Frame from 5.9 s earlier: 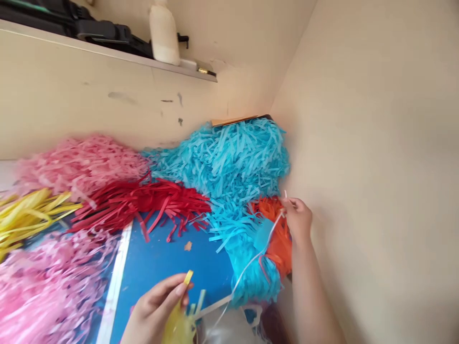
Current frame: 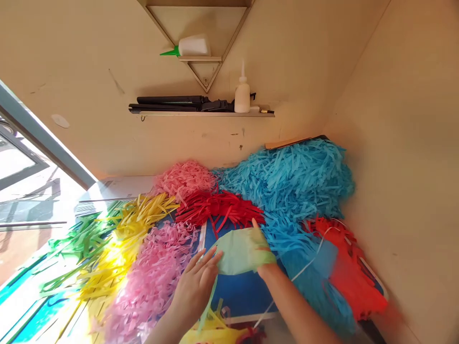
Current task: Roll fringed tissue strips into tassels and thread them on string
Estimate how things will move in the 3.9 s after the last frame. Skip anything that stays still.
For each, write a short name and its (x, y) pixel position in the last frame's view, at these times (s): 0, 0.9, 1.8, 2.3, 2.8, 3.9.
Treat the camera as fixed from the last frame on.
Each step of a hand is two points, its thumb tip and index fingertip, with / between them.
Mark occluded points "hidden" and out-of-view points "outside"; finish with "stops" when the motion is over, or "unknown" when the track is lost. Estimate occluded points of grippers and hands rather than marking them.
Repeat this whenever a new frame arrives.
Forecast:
green fringed tissue strip: (235, 252) (241, 256) (240, 264) (241, 264) (244, 260) (239, 259)
left hand: (214, 268)/(222, 265) (209, 273)/(223, 253) (230, 257)/(228, 262) (229, 258)/(225, 266) (235, 266)/(236, 269) (229, 254)/(224, 262)
right hand: (251, 225)/(248, 223) (252, 270)/(242, 268) (251, 257)/(251, 260) (249, 256)/(252, 260) (251, 252)/(249, 249) (252, 258)/(255, 260)

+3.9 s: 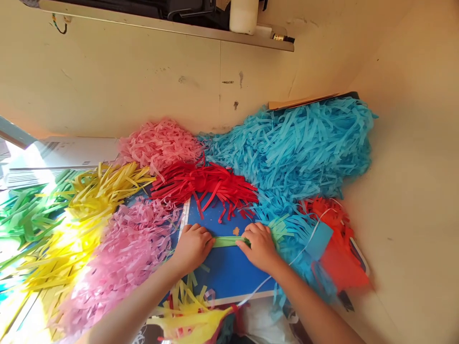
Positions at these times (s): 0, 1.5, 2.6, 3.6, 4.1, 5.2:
left hand: (214, 238)/(208, 245) (214, 240)/(218, 242) (215, 241)/(216, 243) (208, 237)/(208, 239) (211, 238)/(209, 240) (221, 234)/(222, 239)
right hand: (239, 240)/(243, 242) (234, 240)/(234, 246) (230, 240)/(230, 242) (240, 233)/(243, 236) (240, 231)/(243, 235) (233, 233)/(234, 239)

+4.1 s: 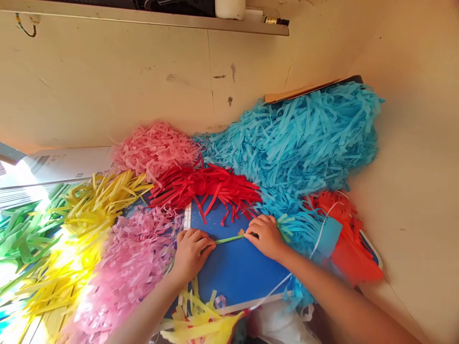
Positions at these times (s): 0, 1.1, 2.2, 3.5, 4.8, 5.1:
green fringed tissue strip: (229, 239) (232, 238) (208, 303) (237, 289) (239, 294) (242, 299)
left hand: (215, 243)/(214, 246) (226, 240)/(227, 244) (206, 271)/(209, 270) (245, 282)/(249, 284) (252, 287)/(254, 291) (254, 292)/(258, 294)
right hand: (245, 233)/(249, 237) (238, 237)/(239, 242) (248, 211)/(242, 214) (255, 278)/(256, 272) (260, 281)/(259, 282) (262, 283)/(258, 284)

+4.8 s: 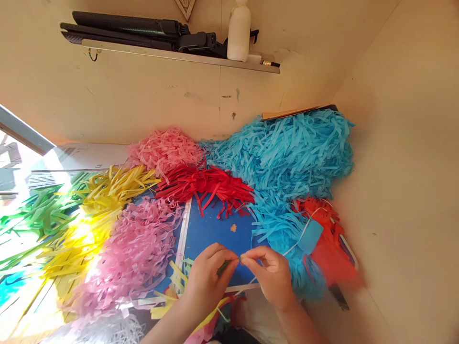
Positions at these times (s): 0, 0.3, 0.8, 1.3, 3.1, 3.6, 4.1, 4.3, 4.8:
green fringed tissue strip: (226, 265) (228, 268) (228, 271) (227, 266) hidden hidden (232, 274) (231, 272) (237, 273)
white string: (290, 249) (290, 249) (290, 249) (290, 249) (283, 250) (279, 254) (279, 254) (279, 254) (284, 247)
right hand: (244, 257)/(243, 259) (245, 259)/(242, 260) (247, 261)/(246, 267) (246, 261)/(244, 265) (313, 209)/(307, 210) (335, 197)/(336, 200) unknown

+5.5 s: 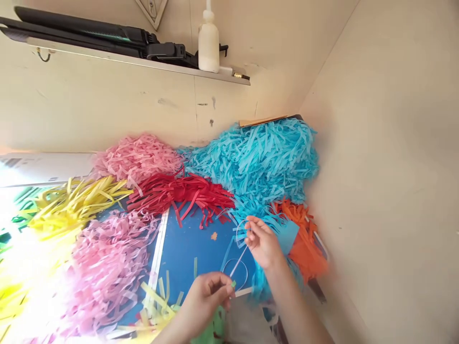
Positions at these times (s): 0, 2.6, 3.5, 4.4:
white string: (240, 258) hidden (242, 234) (242, 234)
orange fringed tissue strips: (306, 235) (306, 235) (316, 231) (329, 236)
right hand: (248, 224)/(247, 221) (304, 237)/(297, 236) (306, 234)/(298, 235) (340, 226)/(338, 226)

